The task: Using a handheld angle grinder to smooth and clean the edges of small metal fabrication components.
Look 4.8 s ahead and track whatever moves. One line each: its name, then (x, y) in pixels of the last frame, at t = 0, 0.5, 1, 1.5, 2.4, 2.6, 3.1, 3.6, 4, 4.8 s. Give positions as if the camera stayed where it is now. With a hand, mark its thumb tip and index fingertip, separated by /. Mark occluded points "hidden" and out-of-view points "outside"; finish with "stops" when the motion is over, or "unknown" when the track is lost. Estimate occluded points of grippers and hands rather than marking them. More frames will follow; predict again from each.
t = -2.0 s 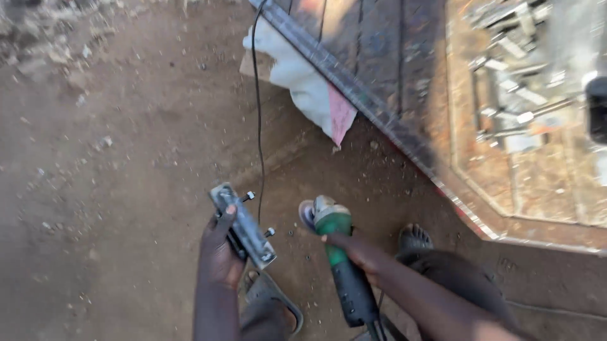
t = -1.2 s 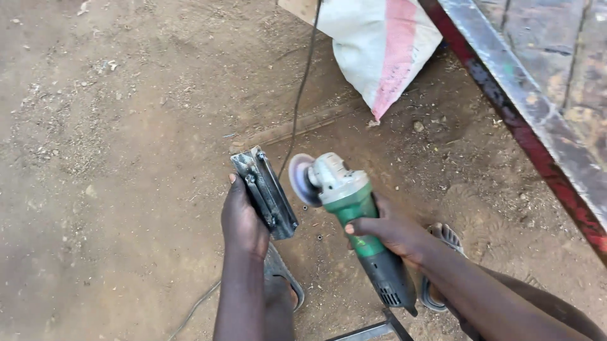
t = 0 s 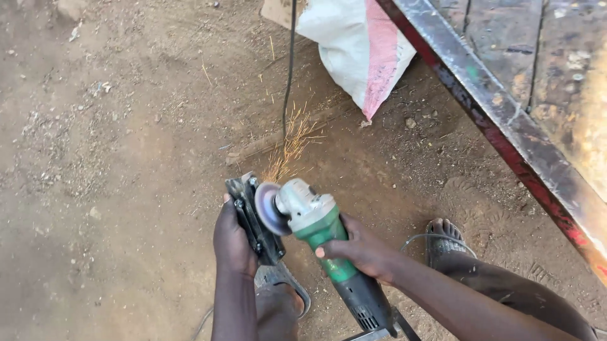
left hand: (228, 193)/(253, 186) (238, 198)/(257, 194) (241, 194)/(262, 194) (235, 196)/(251, 204) (242, 198)/(257, 197) (243, 201)/(257, 200) (233, 205)/(247, 205) (234, 206)/(248, 205) (237, 211)/(246, 208) (227, 214)/(234, 213)
right hand: (319, 252)/(316, 223) (317, 249)/(317, 221) (315, 266)/(316, 237) (318, 259)/(317, 231) (327, 274)/(318, 233) (329, 272)/(321, 233) (330, 272)/(317, 236) (327, 273)/(315, 230) (331, 268)/(321, 230) (332, 269)/(321, 230)

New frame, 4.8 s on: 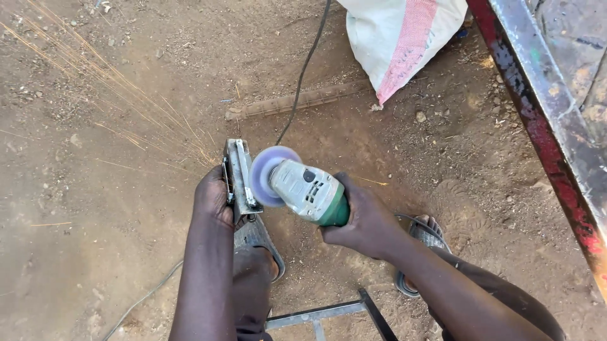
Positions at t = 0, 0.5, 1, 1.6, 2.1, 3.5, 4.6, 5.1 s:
green angle grinder: (327, 204) (324, 203) (331, 197) (340, 191) (340, 190) (347, 181) (338, 223) (343, 220)
welded steel bracket with bolts: (242, 180) (250, 179) (246, 175) (247, 171) (266, 176) (269, 186) (221, 160) (222, 160)
left hand: (225, 165)/(232, 165) (226, 158)/(237, 160) (219, 155)/(234, 159) (210, 144)/(234, 144) (238, 149)/(258, 148) (254, 151)/(270, 159) (185, 145)/(205, 139) (190, 144)/(208, 137)
right hand: (329, 236)/(324, 196) (328, 237)/(328, 185) (324, 227)/(322, 188) (324, 209)/(333, 176) (330, 210)/(336, 175) (340, 202)/(348, 170) (341, 243)/(324, 215) (342, 243)/(328, 210)

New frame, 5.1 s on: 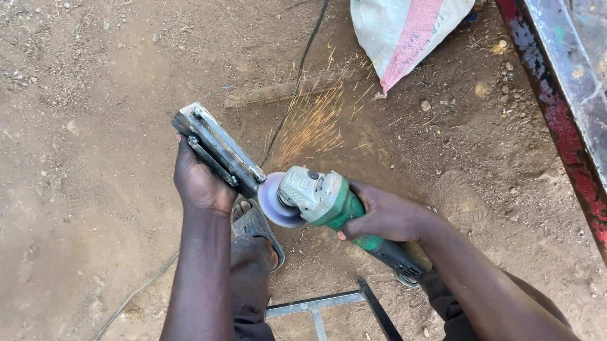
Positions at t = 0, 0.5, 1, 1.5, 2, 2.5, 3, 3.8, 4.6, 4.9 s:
green angle grinder: (343, 212) (344, 189) (340, 193) (350, 178) (359, 167) (356, 170) (347, 182) (345, 194) (347, 188) (351, 178)
welded steel bracket with bolts: (219, 150) (213, 146) (202, 144) (260, 147) (296, 182) (296, 177) (282, 157) (264, 145) (271, 150) (276, 145)
left hand: (185, 133)/(204, 125) (172, 123)/(197, 124) (159, 132)/(182, 122) (200, 129)/(258, 126) (263, 139)/(303, 160) (251, 142)/(297, 158) (227, 138)/(288, 136) (208, 129)/(270, 116) (217, 132)/(278, 129) (218, 124)/(283, 116)
right hand: (343, 236)/(328, 202) (340, 209)/(334, 175) (337, 220)/(331, 187) (341, 198)/(348, 166) (348, 189)/(365, 154) (344, 188)/(361, 156) (340, 205)/(349, 168) (341, 226)/(346, 187) (344, 219)/(350, 179) (344, 207)/(357, 168)

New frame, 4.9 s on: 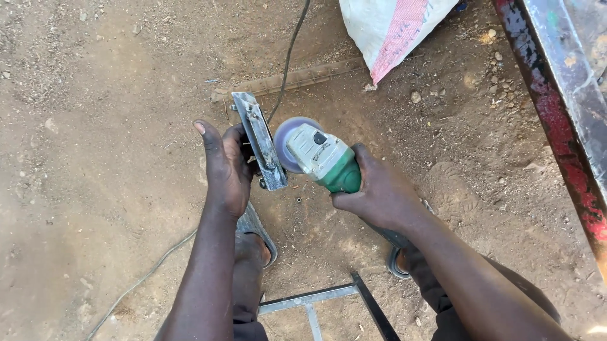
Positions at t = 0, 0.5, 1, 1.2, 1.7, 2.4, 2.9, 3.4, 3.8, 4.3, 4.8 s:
green angle grinder: (340, 173) (334, 174) (333, 179) (335, 177) (332, 180) (331, 198) (369, 162) (368, 157) (360, 166) (355, 166) (339, 178)
welded steel bracket with bolts: (259, 141) (261, 146) (255, 146) (258, 146) (255, 146) (224, 139) (280, 145) (287, 210) (273, 158) (257, 153) (268, 167)
left hand: (194, 120)/(267, 110) (200, 130)/(246, 121) (194, 128)/(262, 118) (195, 130)/(252, 120) (194, 125)/(256, 112) (157, 126)/(229, 117) (279, 153)/(278, 123) (289, 184)/(289, 203) (258, 151)/(274, 157) (236, 140)/(246, 153) (258, 143)/(267, 157)
right hand: (333, 203)/(345, 163) (330, 201)/(337, 163) (329, 207)/(336, 167) (329, 205)/(337, 166) (326, 207)/(334, 170) (330, 235)/(327, 191) (353, 173)/(361, 143) (346, 170)/(359, 142) (341, 178)/(353, 146) (340, 179)/(351, 150) (330, 195)/(333, 164)

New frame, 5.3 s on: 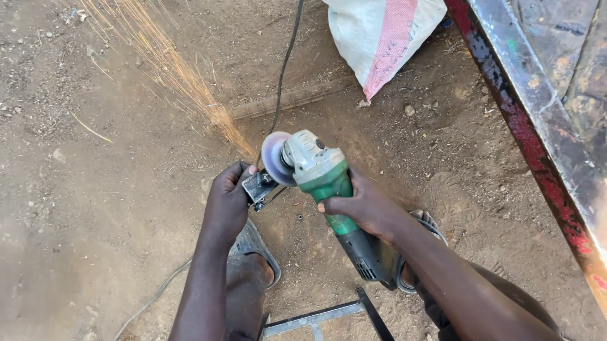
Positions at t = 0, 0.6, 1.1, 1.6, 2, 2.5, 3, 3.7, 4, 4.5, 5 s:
welded steel bracket with bolts: (261, 189) (262, 190) (255, 188) (260, 192) (257, 188) (271, 192) (261, 189) (272, 192) (279, 198) stops
left hand: (252, 166)/(260, 180) (251, 168)/(259, 180) (248, 166)/(256, 176) (253, 166)/(260, 181) (249, 167)/(256, 180) (256, 171)/(267, 183) (248, 176)/(259, 184) (256, 179)/(267, 185) (275, 182)/(289, 189) (271, 186)/(282, 195) (265, 185)/(278, 193)

